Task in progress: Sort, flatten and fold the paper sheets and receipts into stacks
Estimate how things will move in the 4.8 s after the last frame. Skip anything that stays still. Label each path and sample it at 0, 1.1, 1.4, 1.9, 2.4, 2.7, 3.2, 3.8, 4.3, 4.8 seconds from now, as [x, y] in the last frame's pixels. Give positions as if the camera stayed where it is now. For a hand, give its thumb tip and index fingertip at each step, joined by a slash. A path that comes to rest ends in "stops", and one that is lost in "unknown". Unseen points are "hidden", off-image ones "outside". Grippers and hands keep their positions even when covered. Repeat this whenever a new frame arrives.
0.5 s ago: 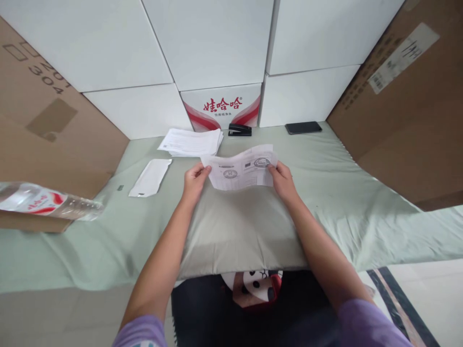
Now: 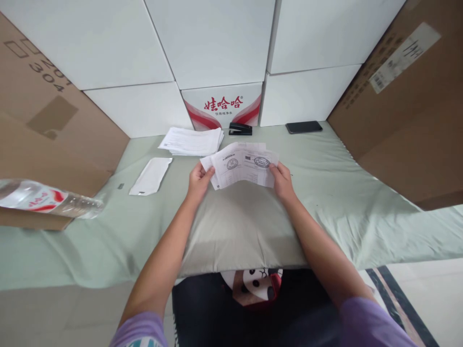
white sheets with round stamps: [240, 166] [245, 175] [244, 174] [240, 172] [237, 172] [236, 169] [241, 151] [246, 195] [245, 172] [242, 175]
left hand: [215, 167]/[213, 161] [226, 181]/[226, 173] [223, 175]/[225, 170] [220, 172]/[223, 165] [217, 168]/[219, 166] [219, 170]/[220, 167] [219, 171]/[224, 159] [217, 173]/[223, 176] [215, 176]/[216, 166] [223, 177]/[226, 172]
right hand: [269, 163]/[261, 162] [266, 176]/[260, 163] [264, 176]/[258, 171] [267, 174]/[262, 176] [264, 168]/[258, 168] [258, 175]/[253, 172] [256, 170]/[252, 174] [260, 181]/[261, 189] [266, 169]/[265, 170] [264, 172]/[261, 174]

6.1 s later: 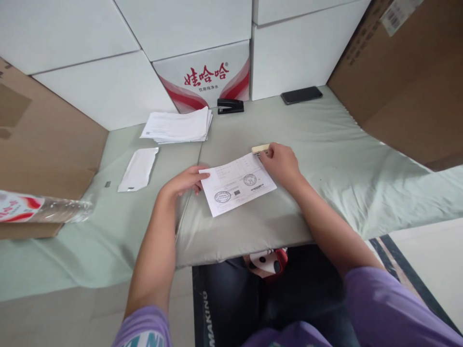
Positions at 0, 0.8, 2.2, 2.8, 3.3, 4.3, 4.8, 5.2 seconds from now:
white sheets with round stamps: [237, 183] [239, 186] [241, 188] [241, 188] [228, 182] [275, 114] [283, 123] [289, 118]
left hand: [214, 175]/[214, 176] [215, 178]/[217, 178] [221, 187]/[221, 190] [220, 187]/[219, 190] [206, 183]/[202, 187] [197, 162]/[198, 165] [199, 164]/[200, 166] [197, 161]/[197, 162]
right hand: [265, 155]/[271, 159] [255, 115]/[254, 120] unknown

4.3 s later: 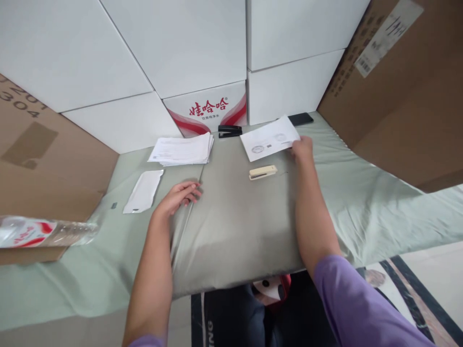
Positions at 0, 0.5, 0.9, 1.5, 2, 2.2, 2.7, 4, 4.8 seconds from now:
white sheets with round stamps: [270, 139] [278, 146] stops
printed form sheets: hidden hidden hidden [182, 148] [183, 149] [199, 161] hidden [225, 140] [221, 149]
left hand: [198, 185]/[200, 186] [200, 186]/[201, 187] [198, 183]/[198, 184] [188, 167]/[188, 156] [184, 164]/[187, 161] [195, 172]/[200, 168] [200, 163]/[195, 153] [165, 149]/[165, 146] [189, 152]/[178, 145]
right hand: [292, 146]/[287, 144] [304, 146]/[314, 138] [251, 133]/[248, 130] [198, 194]/[199, 195] [199, 180]/[200, 186] [213, 154]/[208, 163] unknown

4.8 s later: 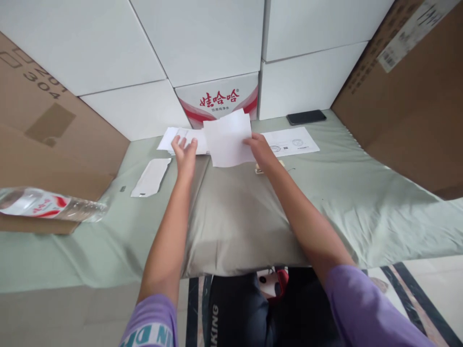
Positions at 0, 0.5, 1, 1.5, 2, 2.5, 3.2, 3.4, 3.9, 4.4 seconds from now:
printed form sheets: [229, 139] [237, 172] [240, 174] [240, 172] [240, 188] [245, 202] stops
left hand: [198, 140]/[187, 133] [212, 165]/[210, 159] [215, 170]/[213, 165] [212, 168]/[214, 162] [219, 175]/[221, 170] [219, 192]/[224, 186] [221, 197]/[223, 192] [221, 199]/[223, 193] [222, 198]/[217, 201] [222, 199]/[216, 201]
right hand: [244, 142]/[239, 141] [258, 172]/[255, 171] [262, 170]/[259, 170] [260, 172]/[255, 175] [265, 165]/[261, 152] [264, 181]/[268, 174] [266, 180]/[273, 176] [266, 181]/[272, 177] [268, 178]/[275, 174] [264, 144]/[264, 146]

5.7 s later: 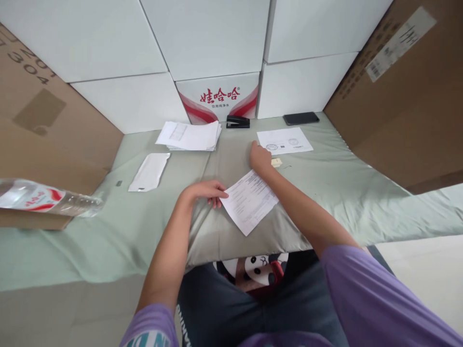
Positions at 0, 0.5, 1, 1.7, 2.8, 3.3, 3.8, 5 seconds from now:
printed form sheets: [249, 201] [248, 201] [235, 178] [222, 167] [314, 118] [289, 141] [285, 140] [285, 140]
left hand: [231, 200]/[225, 203] [227, 198]/[226, 199] [214, 186]/[207, 188] [196, 163]/[192, 169] [200, 165]/[199, 167] [201, 166]/[200, 168] stops
right hand: [256, 153]/[252, 148] [256, 150]/[254, 149] [252, 148]/[250, 150] [242, 155]/[242, 156] [317, 132]/[315, 121] [285, 154]/[278, 147] [285, 152]/[283, 144] [280, 153]/[279, 146]

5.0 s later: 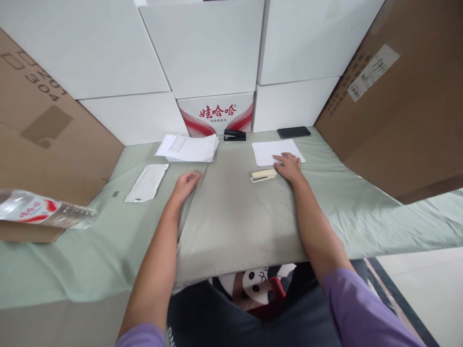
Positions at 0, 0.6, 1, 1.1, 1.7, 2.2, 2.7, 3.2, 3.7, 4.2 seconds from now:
white sheet with a notched corner: [187, 147] [187, 147] [187, 147] [187, 147] [186, 147] [213, 163] [222, 153] [224, 155] [224, 159] [238, 157]
left hand: [200, 176]/[200, 179] [200, 177]/[200, 179] [201, 177]/[201, 180] [201, 177]/[201, 180] [201, 164]/[199, 154] [217, 175]/[220, 174] [199, 164]/[195, 151] [185, 157]/[186, 159] [188, 151]/[190, 154] [193, 156]/[195, 157]
right hand: [275, 164]/[274, 157] [274, 161]/[273, 155] [274, 161]/[272, 156] [275, 160]/[273, 154] [202, 198]/[197, 197] [229, 168]/[226, 171] [232, 175]/[234, 170] [234, 174]/[235, 170] [234, 175]/[235, 168] [241, 175]/[246, 165]

